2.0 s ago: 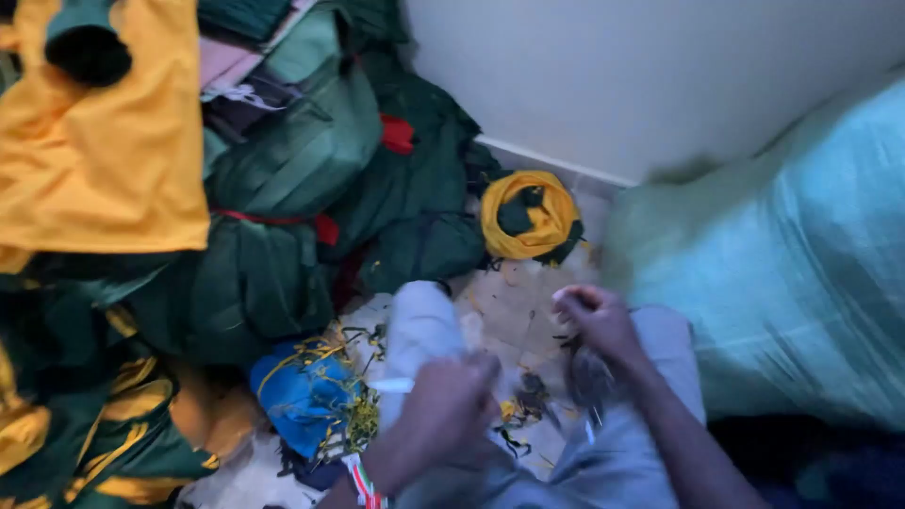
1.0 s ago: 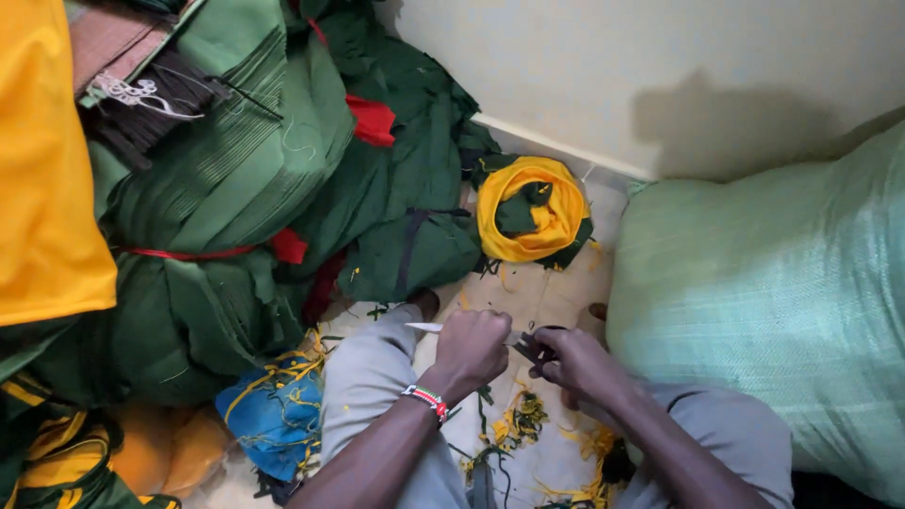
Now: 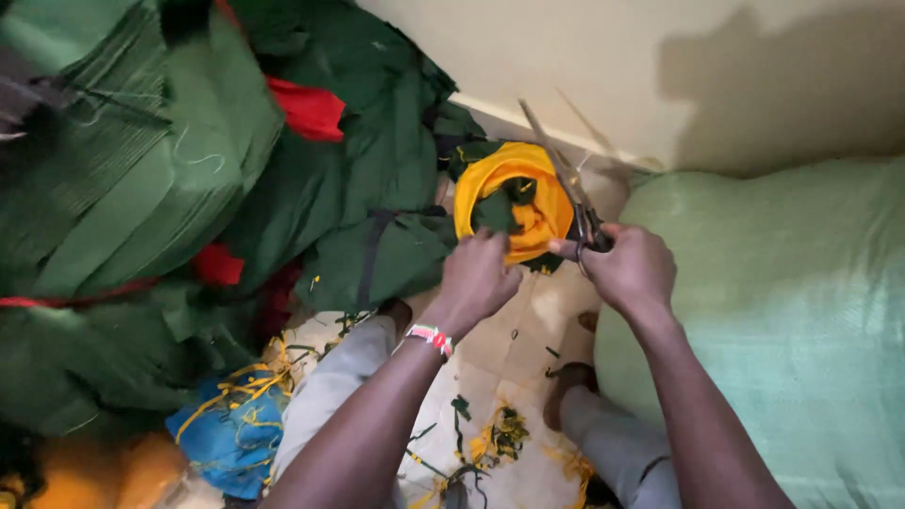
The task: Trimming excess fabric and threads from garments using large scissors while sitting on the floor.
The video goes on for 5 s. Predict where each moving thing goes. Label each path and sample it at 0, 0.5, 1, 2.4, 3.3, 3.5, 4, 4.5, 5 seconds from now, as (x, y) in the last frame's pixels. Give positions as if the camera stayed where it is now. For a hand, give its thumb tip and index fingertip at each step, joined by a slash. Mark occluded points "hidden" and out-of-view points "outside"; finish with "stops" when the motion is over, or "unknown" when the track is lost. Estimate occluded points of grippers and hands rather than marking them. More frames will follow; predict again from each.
large black-handled scissors: (575, 191) (580, 201) (628, 203) outside outside outside outside outside outside
yellow jersey with green trim: (513, 202) (512, 203) (553, 205) outside outside outside outside outside outside
left hand: (511, 273)/(501, 256) (517, 234)/(516, 197) (566, 195)/(564, 192) outside outside outside outside outside (520, 485)/(519, 475)
right hand: (580, 254)/(589, 250) (571, 255)/(595, 266) (629, 271)/(635, 275) outside outside outside outside outside outside

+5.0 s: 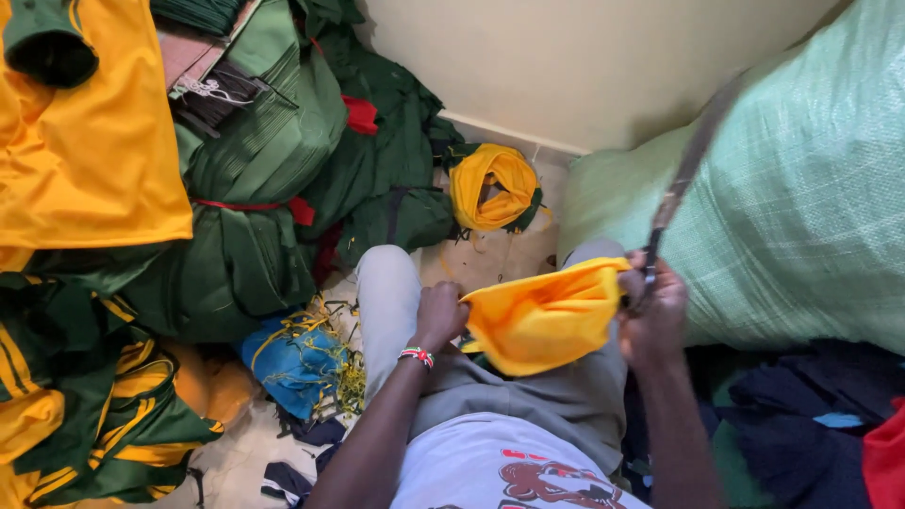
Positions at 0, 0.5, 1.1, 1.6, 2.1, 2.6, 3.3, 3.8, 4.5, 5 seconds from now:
large black-handled scissors: (669, 205) (763, 297) (648, 257) outside (671, 259) (485, 282) (512, 298) (537, 324) (529, 327) (530, 332)
yellow jersey with green trim: (542, 320) (594, 315) (580, 310) (663, 335) (760, 303) (461, 301) (458, 315) (453, 309) stops
left hand: (465, 305)/(465, 304) (543, 247)/(551, 235) (568, 213)/(577, 228) (590, 279)/(599, 279) (542, 173)/(552, 170) (347, 294)/(353, 287) (428, 336)/(430, 332) (409, 325)/(412, 314) (405, 322)/(406, 318) (401, 308)/(405, 310)
right hand: (619, 276)/(635, 267) (700, 342)/(718, 327) (620, 306)/(627, 295) (879, 264)/outside unknown

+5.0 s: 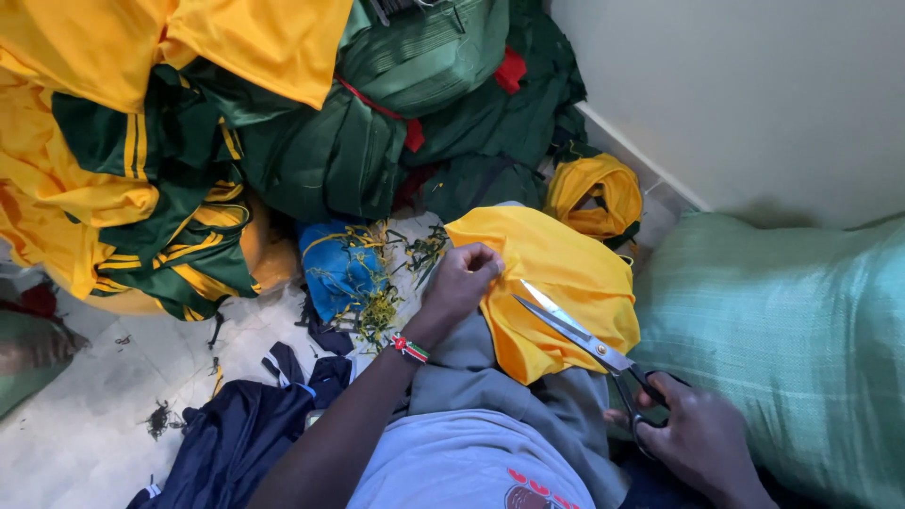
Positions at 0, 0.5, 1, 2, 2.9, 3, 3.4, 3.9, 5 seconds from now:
large black-handled scissors: (601, 351) (595, 344) (591, 346) (603, 366) (581, 343) (582, 345) (582, 344) (576, 341) (571, 333)
left hand: (498, 266)/(501, 270) (510, 266)/(496, 235) (510, 278)/(511, 261) (528, 300)/(531, 254) (532, 309)/(540, 243) (533, 309)/(540, 241) (533, 306)/(538, 248) (534, 317)/(536, 260) (535, 304)/(529, 280)
right hand: (615, 421)/(653, 412) (591, 416)/(640, 417) (584, 419)/(631, 419) (604, 443)/(647, 444) (566, 414)/(613, 408) (566, 413)/(613, 408) (571, 415)/(618, 411) (558, 407)/(607, 404) (556, 406)/(601, 400)

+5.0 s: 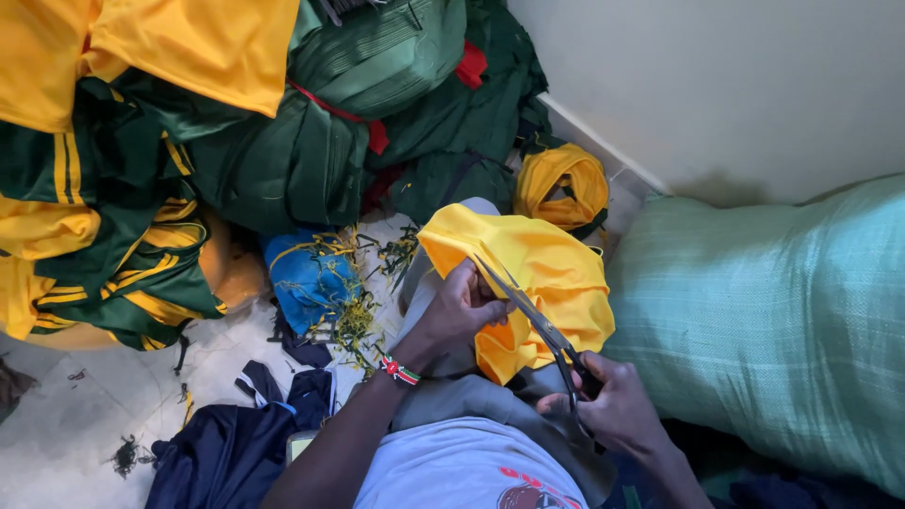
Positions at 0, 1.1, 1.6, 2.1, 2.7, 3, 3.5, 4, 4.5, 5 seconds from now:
large black-handled scissors: (549, 334) (547, 345) (549, 342) (546, 342) (540, 341) (531, 332) (533, 333) (534, 339) (566, 310) (585, 295)
left hand: (511, 308)/(503, 284) (497, 296)/(496, 273) (503, 309)/(497, 286) (501, 319)/(496, 279) (477, 291)/(486, 260) (491, 310)/(492, 279) (487, 320)/(490, 271) (492, 334)/(496, 289) (516, 331)/(526, 295) (539, 352)/(543, 316)
right hand: (539, 409)/(583, 399) (534, 417)/(567, 412) (531, 418)/(581, 408) (528, 413)/(576, 405) (531, 414)/(551, 401) (517, 414)/(561, 403) (524, 416)/(571, 402) (521, 423)/(562, 409) (551, 373)/(575, 379) (563, 355)/(595, 364)

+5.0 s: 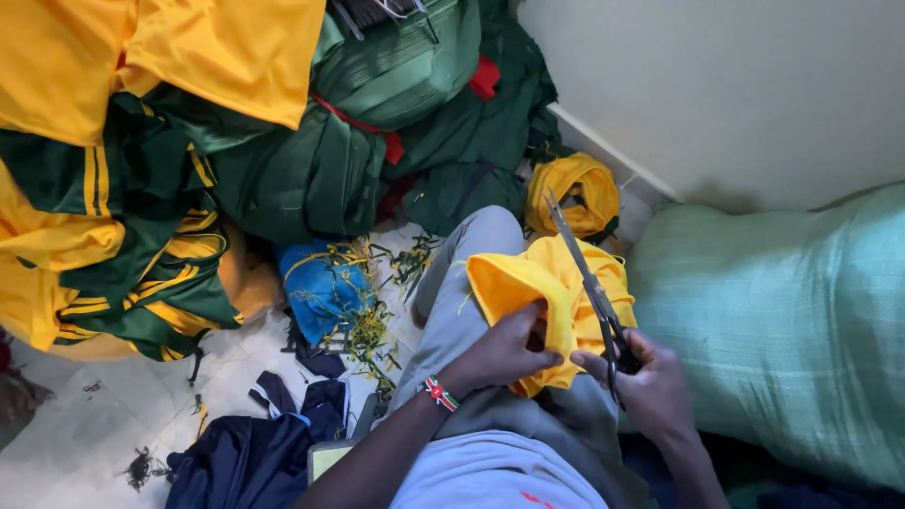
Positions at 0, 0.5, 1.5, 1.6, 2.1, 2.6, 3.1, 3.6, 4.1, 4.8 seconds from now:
large black-handled scissors: (598, 301) (522, 230) (503, 236) (521, 224) (513, 232) (511, 246) (564, 329) (566, 331) (551, 324) (512, 186)
yellow jersey with green trim: (552, 307) (557, 305) (542, 303) (545, 300) (543, 305) (528, 308) (537, 305) (534, 304) (532, 305) (540, 299)
left hand: (553, 359)/(556, 323) (531, 342)/(523, 328) (483, 286)/(478, 264) (479, 287)/(478, 269) (463, 278)/(469, 282) (439, 300)/(438, 277) (462, 298)/(467, 304) (456, 307)/(462, 305) (458, 297)/(464, 301) (505, 318)/(472, 300)
right hand: (578, 361)/(611, 370) (528, 298)/(556, 283) (507, 282)/(523, 284) (507, 278)/(533, 282) (507, 282)/(532, 289) (515, 308)/(543, 301) (580, 389)/(613, 380) (587, 393)/(633, 375) (600, 374)/(610, 358) (529, 236)/(540, 234)

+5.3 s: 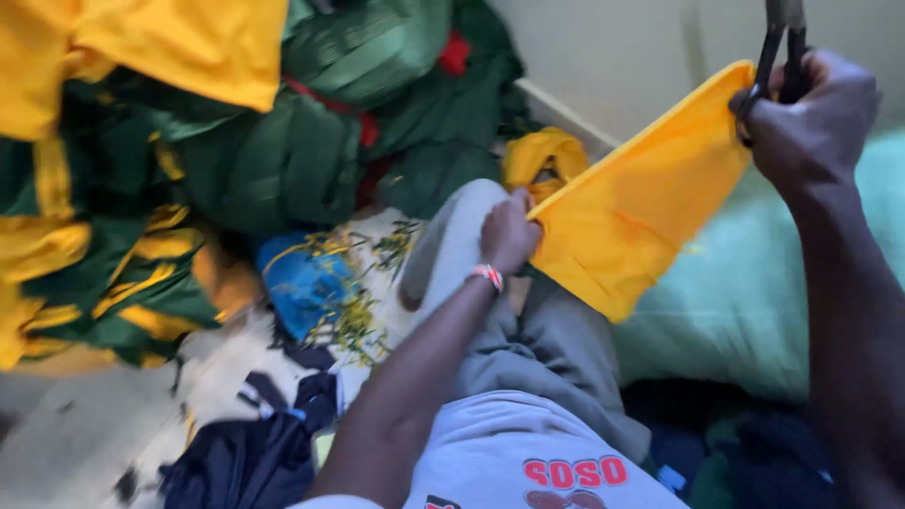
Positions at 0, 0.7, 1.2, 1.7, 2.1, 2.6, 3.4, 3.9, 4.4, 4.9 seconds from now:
large black-handled scissors: (785, 14) (742, 339) (665, 359) (668, 365) (662, 386) (664, 391) (661, 379) (657, 386) (641, 368) (626, 350)
yellow jersey with green trim: (636, 205) (582, 289) (576, 287) (578, 282) (583, 279) (584, 282) (581, 280) stops
left hand: (528, 225)/(529, 215) (459, 240)/(472, 235) (490, 273)/(504, 260) (567, 327)/(573, 326) (559, 312)/(568, 311) (561, 321)/(566, 320) (545, 303)/(552, 301) (542, 311)/(544, 310) (536, 320)/(547, 316) (540, 313)/(550, 310)
right hand: (758, 104)/(772, 99) (693, 382)/(707, 377) (648, 415)/(663, 411) (658, 427)/(673, 425) (662, 456)/(706, 455) (701, 473)/(736, 466) (682, 451)/(716, 456) (667, 462)/(721, 470) (699, 440)/(711, 423) (678, 403)/(691, 397)

